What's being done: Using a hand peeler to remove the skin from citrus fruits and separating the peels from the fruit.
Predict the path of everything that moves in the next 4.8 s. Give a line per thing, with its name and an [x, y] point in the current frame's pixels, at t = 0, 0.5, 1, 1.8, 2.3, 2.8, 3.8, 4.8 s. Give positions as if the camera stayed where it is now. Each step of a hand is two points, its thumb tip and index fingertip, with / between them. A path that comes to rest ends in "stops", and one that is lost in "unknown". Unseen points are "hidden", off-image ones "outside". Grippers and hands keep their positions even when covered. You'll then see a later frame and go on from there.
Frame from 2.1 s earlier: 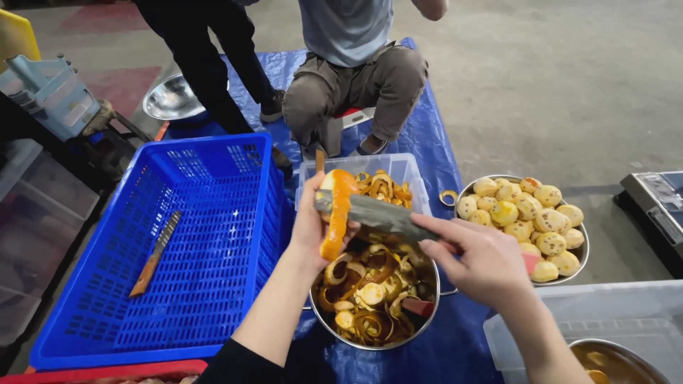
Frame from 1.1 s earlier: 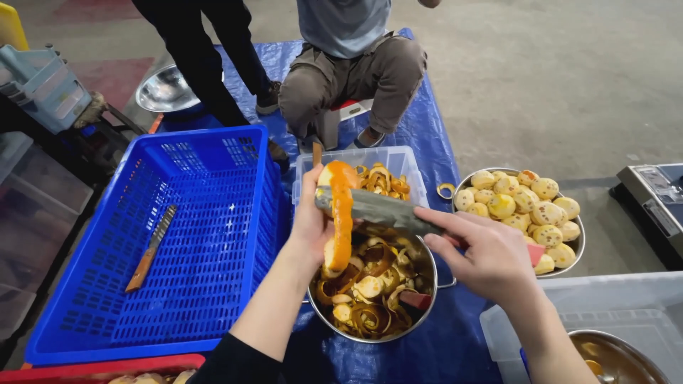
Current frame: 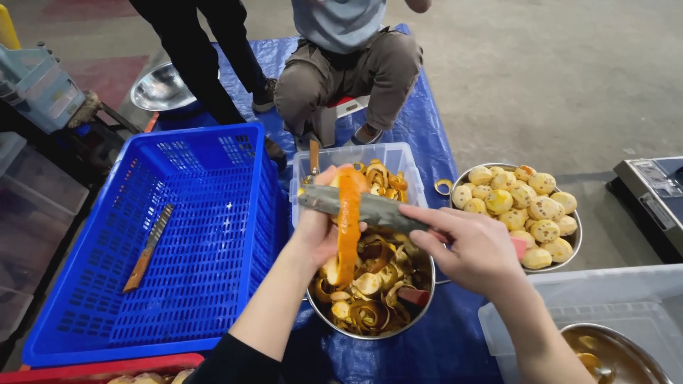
orange citrus fruit: [346, 192] [346, 191] [333, 186] [341, 190] [345, 193] [337, 194] [340, 201] [351, 198]
large knife with a red handle: [395, 217] [393, 218] [400, 212] [392, 214] [392, 218] [396, 212] [387, 208] [380, 207]
left hand: [337, 169]/[357, 174] [330, 167]/[359, 178] [315, 164]/[334, 163] [327, 169]/[345, 168] [326, 168]/[355, 172] [319, 169]/[340, 163] [320, 174]/[341, 165] [330, 168]/[356, 166]
right hand: [416, 233]/[403, 210] [410, 234]/[397, 210] [419, 234]/[406, 209] [410, 232]/[397, 208] [413, 233]/[401, 216] [423, 233]/[409, 211] [408, 231]/[395, 207] [393, 230]/[383, 192]

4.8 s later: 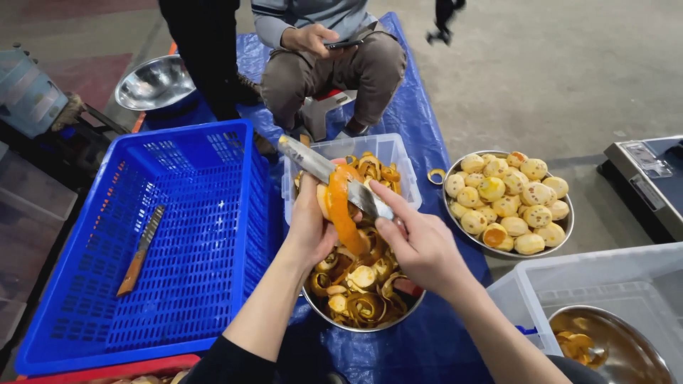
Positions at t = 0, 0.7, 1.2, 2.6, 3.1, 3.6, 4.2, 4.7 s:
orange citrus fruit: [339, 192] [318, 197] [320, 198] [334, 202] [310, 186] [303, 185] [316, 207] [335, 221]
large knife with a red handle: [368, 201] [395, 236] [366, 211] [379, 202] [356, 224] [358, 213] [365, 215] [383, 211]
left hand: [317, 163]/[343, 160] [296, 170]/[330, 180] [292, 168]/[322, 179] [314, 173]/[340, 183] [283, 169]/[319, 174] [279, 162]/[312, 168] [304, 163]/[351, 178] [317, 172]/[371, 188]
right hand: [382, 223]/[371, 185] [403, 249]/[394, 216] [393, 240]/[377, 215] [396, 214]/[379, 182] [374, 245]/[360, 221] [382, 239]/[366, 214] [392, 239]/[371, 213] [399, 226]/[380, 194]

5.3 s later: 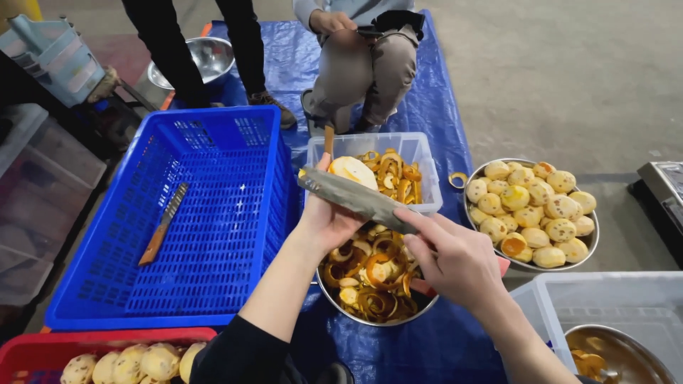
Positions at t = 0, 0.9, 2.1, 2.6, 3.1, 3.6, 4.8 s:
orange citrus fruit: [350, 179] [383, 210] [355, 178] [369, 186] [361, 185] [351, 193] [360, 173]
large knife with a red handle: [388, 212] [403, 194] [392, 208] [393, 211] [393, 208] [425, 198] [390, 207]
left hand: [330, 152]/[362, 171] [374, 183]/[384, 194] [338, 158]/[360, 165] [340, 159]/[375, 163] [330, 165]/[359, 158] [336, 162]/[361, 170] [332, 161]/[359, 161]
right hand: [410, 236]/[395, 211] [415, 216]/[404, 192] [412, 229]/[402, 205] [402, 229]/[394, 211] [414, 233]/[402, 207] [442, 210]/[425, 192] [403, 223]/[396, 197]

